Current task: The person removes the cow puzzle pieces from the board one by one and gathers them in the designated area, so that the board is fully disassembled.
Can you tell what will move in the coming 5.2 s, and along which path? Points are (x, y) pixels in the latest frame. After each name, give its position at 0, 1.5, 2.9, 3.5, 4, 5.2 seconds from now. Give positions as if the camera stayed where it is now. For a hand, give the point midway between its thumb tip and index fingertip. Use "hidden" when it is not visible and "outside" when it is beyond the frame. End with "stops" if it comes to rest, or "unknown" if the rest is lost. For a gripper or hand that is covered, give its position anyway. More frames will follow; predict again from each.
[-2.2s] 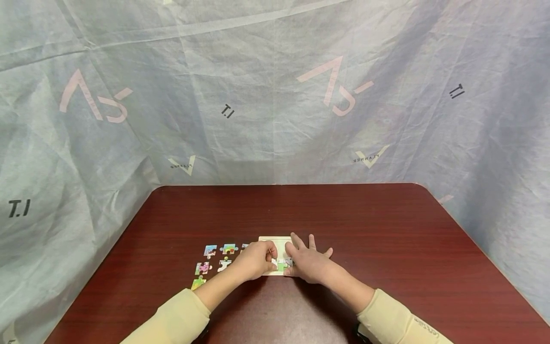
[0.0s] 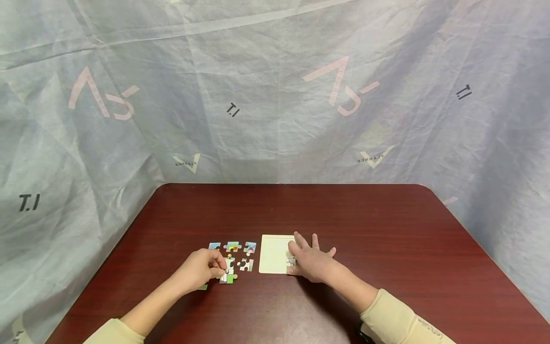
white and green corner puzzle piece: (291, 263) (291, 263) (292, 262) (293, 260) (293, 260) (249, 269)
left hand: (226, 273) (256, 269) (293, 261) (294, 258) (293, 257) (251, 264)

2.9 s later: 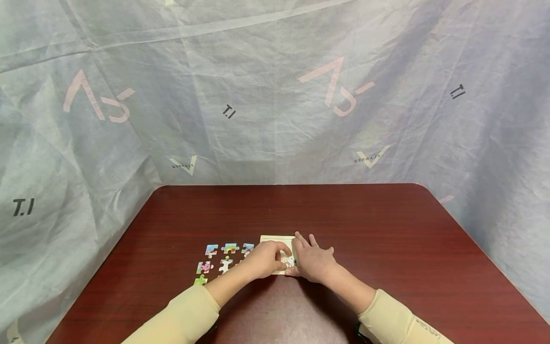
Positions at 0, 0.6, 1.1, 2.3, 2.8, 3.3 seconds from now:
white and green corner puzzle piece: (290, 263) (290, 261) (291, 260) (247, 271) (242, 277) (242, 282)
left hand: (291, 262) (292, 259) (291, 257) (249, 265) (243, 273) (242, 270)

